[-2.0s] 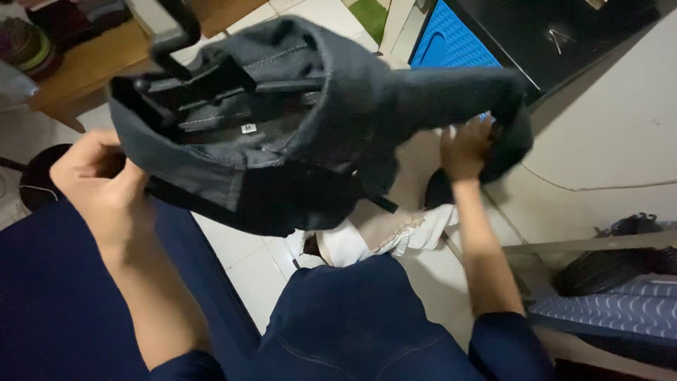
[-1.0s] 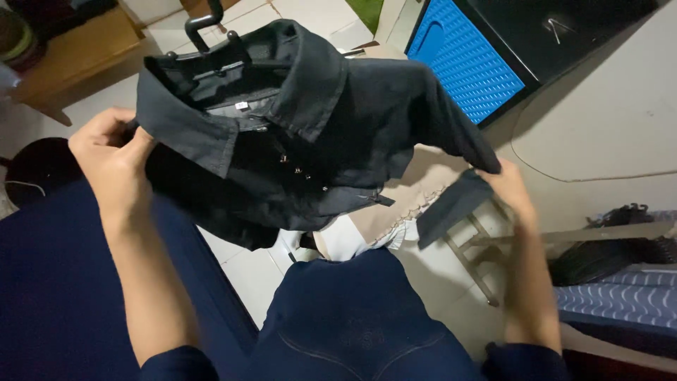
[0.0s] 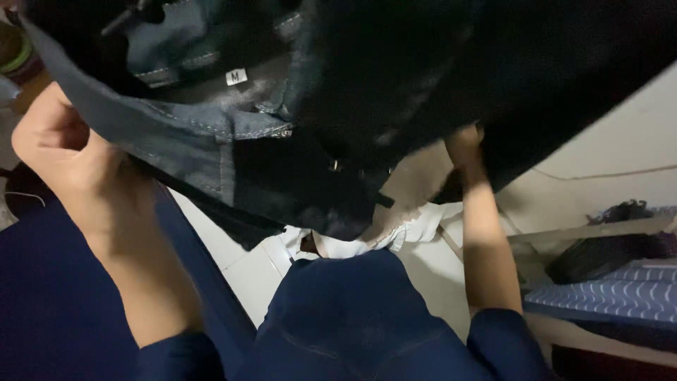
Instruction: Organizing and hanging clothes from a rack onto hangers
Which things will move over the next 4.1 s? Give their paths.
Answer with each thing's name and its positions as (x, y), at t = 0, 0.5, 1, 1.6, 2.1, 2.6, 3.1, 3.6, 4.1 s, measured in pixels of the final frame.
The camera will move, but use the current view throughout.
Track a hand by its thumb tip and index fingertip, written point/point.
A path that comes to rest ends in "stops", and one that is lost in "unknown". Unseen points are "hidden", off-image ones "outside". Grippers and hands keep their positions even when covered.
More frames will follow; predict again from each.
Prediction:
black button-up shirt on a hanger: (338, 116) (350, 159) (336, 177) (336, 166) (329, 173) stops
left hand: (125, 100)/(116, 127) (222, 120)/(223, 119) (239, 147)/(239, 152) (231, 146)/(230, 148) (228, 164)/(229, 166) (230, 177)/(230, 178) (236, 180)/(237, 182) stops
right hand: (423, 114)/(442, 85) (463, 204)/(468, 196) (347, 134)/(360, 105) (436, 202)/(444, 193) (474, 118)/(471, 124) (356, 111)/(352, 92) (401, 97)/(407, 83) (397, 101)/(397, 86) (346, 141)/(347, 120)

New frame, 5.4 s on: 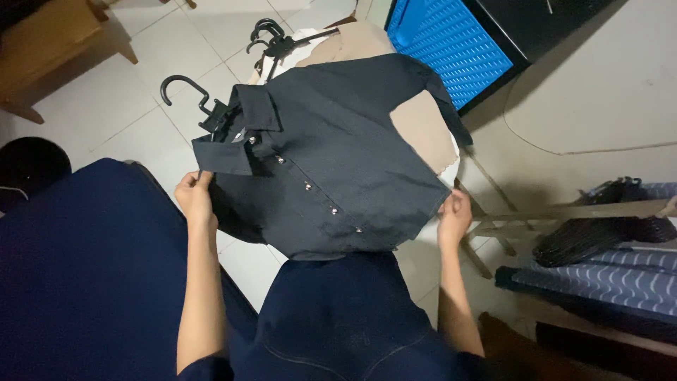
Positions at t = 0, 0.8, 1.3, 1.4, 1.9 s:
black button-up shirt on a hanger: (323, 169) (318, 169) (319, 172) (319, 171) (332, 147)
left hand: (208, 173)/(209, 176) (209, 179)/(210, 180) (209, 178)/(209, 179) (211, 177)/(210, 178) (224, 153)/(223, 153)
right hand: (449, 200)/(452, 193) (353, 133)/(361, 111) (435, 214)/(438, 207) (442, 200)/(446, 193) (445, 122)/(454, 116)

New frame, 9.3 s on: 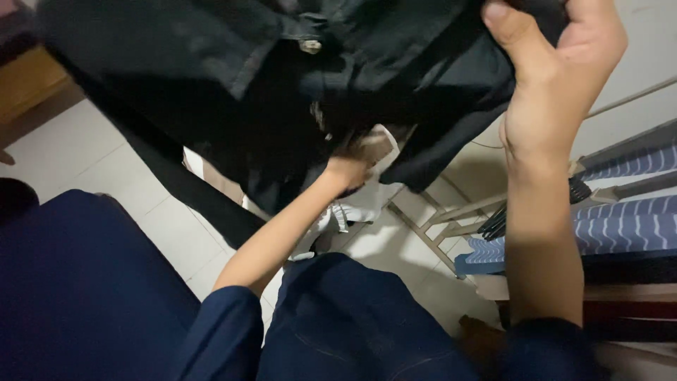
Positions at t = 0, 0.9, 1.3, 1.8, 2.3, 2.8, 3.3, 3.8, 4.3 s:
black button-up shirt on a hanger: (317, 95) (357, 128) (354, 129) (349, 131) (356, 124) (355, 128) (353, 135) (357, 197) (446, 289)
left hand: (372, 171)/(368, 153) (414, 70)/(380, 36) (360, 103)/(388, 33) (405, 146)/(386, 97) (414, 172)/(423, 118) (408, 175)/(408, 116) (368, 181)/(382, 143) (289, 126)/(303, 118) (461, 172)/(463, 169)
right hand: (489, 5)/outside (459, 73)/(481, 81) (458, 82)/(479, 94) (460, 91)/(481, 96) (480, 96)/(500, 106) (484, 102)/(500, 111) (475, 127)/(485, 131) (467, 249)/(476, 253) outside

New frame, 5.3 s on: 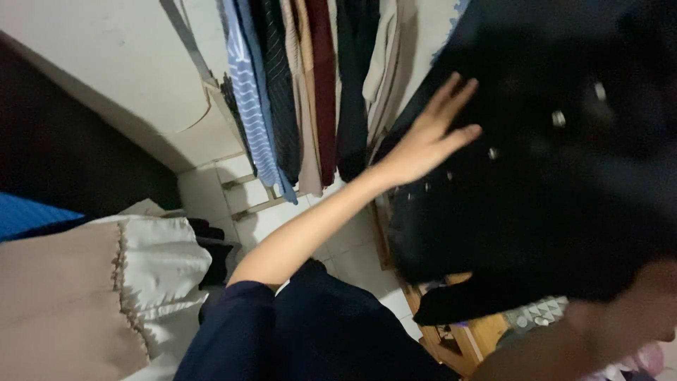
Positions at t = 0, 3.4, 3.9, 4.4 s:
left hand: (475, 131)/(474, 82) (358, 132)/(359, 131) (327, 153)/(328, 151) (226, 257)/(229, 252)

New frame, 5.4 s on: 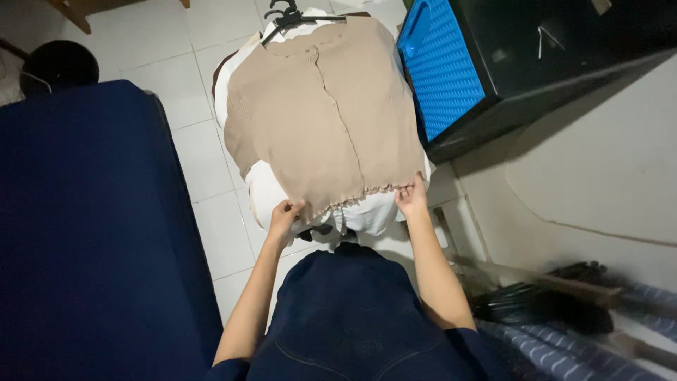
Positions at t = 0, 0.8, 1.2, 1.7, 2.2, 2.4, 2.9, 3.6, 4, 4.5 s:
left hand: (304, 201)/(300, 204) (286, 202)/(287, 203) (356, 200)/(359, 198) (358, 200)/(356, 200) (348, 175)/(351, 170) (350, 176)/(353, 173) (350, 168)/(351, 164) (342, 144)/(341, 143) (332, 125)/(334, 119) (333, 118)/(332, 118)
right hand: (414, 170)/(410, 178) (405, 181)/(407, 177) (362, 195)/(363, 194) (363, 199)/(361, 199) (360, 173)/(362, 170) (357, 173)/(357, 170) (362, 165)/(362, 162) (352, 147)/(350, 146) (346, 123)/(345, 119) (341, 119)/(340, 119)

